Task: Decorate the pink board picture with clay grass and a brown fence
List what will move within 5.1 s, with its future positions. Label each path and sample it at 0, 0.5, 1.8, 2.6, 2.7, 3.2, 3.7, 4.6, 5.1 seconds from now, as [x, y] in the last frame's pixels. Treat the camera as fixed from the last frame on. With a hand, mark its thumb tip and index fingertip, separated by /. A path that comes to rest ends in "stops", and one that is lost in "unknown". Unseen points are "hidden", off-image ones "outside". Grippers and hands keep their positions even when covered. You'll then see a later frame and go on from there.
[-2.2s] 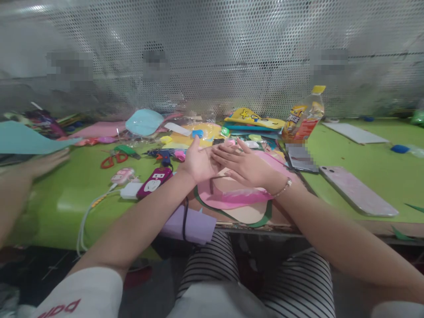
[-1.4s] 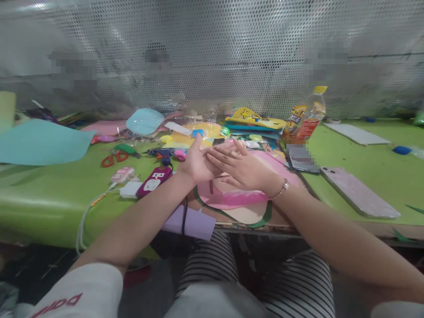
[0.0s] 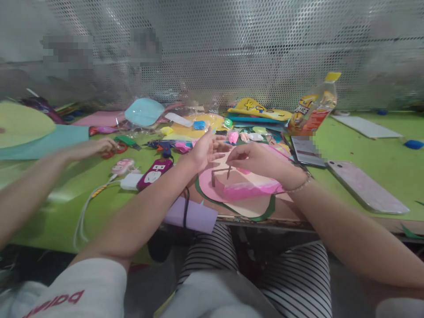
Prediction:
brown clay strip: [229, 171] [236, 178] hidden hidden [234, 176] stops
left hand: [211, 124]/[226, 139] [217, 126]/[229, 143] [226, 168]/[227, 172] [223, 171]/[226, 177] [224, 170]/[229, 175] [231, 172]/[234, 176] [228, 169]/[229, 176] [223, 170]/[237, 175] [229, 169]/[229, 174]
right hand: [232, 162]/[229, 166] [240, 173]/[237, 177] [231, 174]/[239, 178] [232, 170]/[241, 175] [238, 170]/[244, 174] [242, 176]/[241, 177] [240, 179]/[234, 169] [246, 179]/[239, 178] [245, 183]/[239, 184]

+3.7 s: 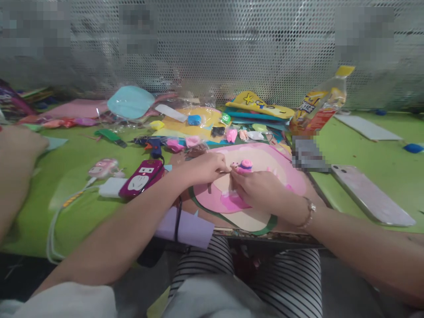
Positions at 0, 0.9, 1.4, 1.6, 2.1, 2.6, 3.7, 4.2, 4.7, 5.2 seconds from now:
left hand: [226, 173]/[227, 180] [220, 173]/[236, 180] [227, 173]/[227, 177] [226, 171]/[230, 176] [224, 170]/[222, 177] [224, 170]/[219, 179] [227, 172]/[223, 180] [224, 172]/[217, 182] [224, 172]/[227, 177] [220, 170]/[221, 178]
right hand: [239, 184]/[233, 173] [246, 186]/[237, 183] [245, 190]/[237, 190] [244, 189]/[235, 187] [244, 187]/[238, 185] [241, 188]/[231, 177] [246, 199]/[236, 200] [245, 189]/[232, 185] [245, 194]/[230, 190] [243, 188]/[230, 182]

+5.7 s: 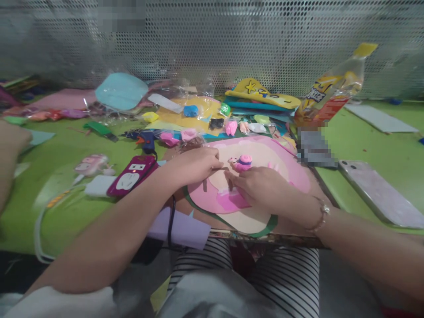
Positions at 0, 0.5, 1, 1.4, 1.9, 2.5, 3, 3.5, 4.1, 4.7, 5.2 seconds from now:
left hand: [217, 167]/[223, 172] [217, 167]/[218, 175] [219, 169]/[220, 176] [217, 169]/[215, 178] [222, 169]/[217, 177] [222, 171]/[209, 182] [219, 183]/[220, 183] [227, 192]/[225, 194] [224, 190]/[221, 197] [216, 184]/[215, 190] [219, 183]/[219, 190]
right hand: [238, 184]/[229, 177] [239, 183]/[228, 170] [240, 184]/[229, 170] [241, 183]/[230, 171] [240, 186]/[228, 168] [241, 182]/[231, 170] [239, 186]/[231, 175] [241, 188]/[231, 179] stops

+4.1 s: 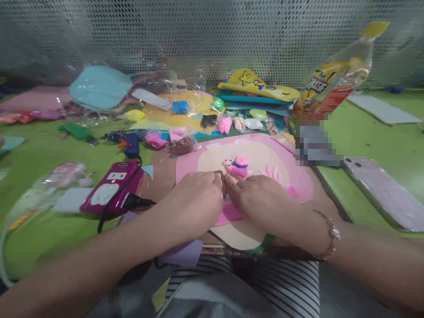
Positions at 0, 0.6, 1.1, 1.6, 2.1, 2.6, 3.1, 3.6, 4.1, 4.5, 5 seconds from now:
left hand: [219, 198]/[216, 204] [209, 191]/[209, 197] [213, 190]/[213, 197] [217, 192]/[220, 197] [214, 195]/[216, 200] [215, 211]/[213, 220] [211, 202]/[213, 208] [212, 194]/[210, 205] [196, 169]/[188, 173] [204, 182]/[201, 161] [189, 147]/[190, 147]
right hand: [237, 193]/[226, 182] [237, 191]/[226, 181] [234, 192]/[225, 182] [238, 193]/[225, 177] [239, 196]/[228, 186] [245, 210]/[228, 193] [245, 208]/[226, 184] [238, 203]/[223, 183] [235, 192]/[227, 183] [238, 205]/[219, 196] [239, 207]/[220, 197]

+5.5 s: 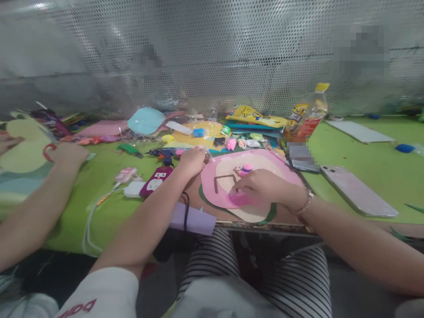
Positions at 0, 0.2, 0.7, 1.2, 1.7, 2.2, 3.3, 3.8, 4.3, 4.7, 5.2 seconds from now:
plastic bag of brown clay: [207, 156] [214, 151] [222, 153] [228, 161] [224, 157] [212, 156] hidden hidden hidden hidden hidden
small brown clay piece: hidden hidden hidden hidden [247, 143] [239, 157] hidden hidden hidden [213, 164] hidden
left hand: [205, 164]/[205, 158] [213, 161]/[213, 154] [219, 164]/[224, 156] [228, 170]/[229, 165] [237, 163]/[227, 161] [218, 161]/[214, 153] [200, 136]/[227, 137] [199, 136]/[230, 138] [208, 137]/[235, 145] [204, 137]/[233, 140] [211, 142]/[240, 149]
right hand: [242, 187]/[236, 192] [242, 161]/[232, 161] [237, 157]/[230, 155] [236, 162]/[235, 166] [249, 143]/[247, 148] [235, 161]/[240, 158] [222, 193]/[208, 170] [222, 196]/[208, 169] [223, 195]/[210, 168] [228, 196]/[211, 168] [227, 196]/[210, 167]

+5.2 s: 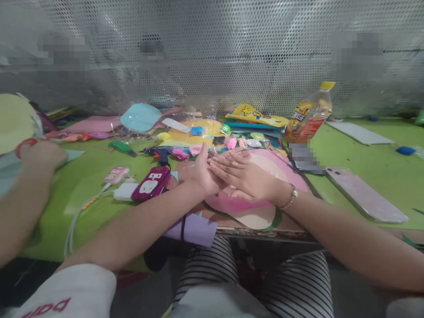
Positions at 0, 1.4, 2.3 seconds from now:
right hand: [230, 201]/[211, 168] [238, 174]/[218, 162] [233, 168]/[229, 171]

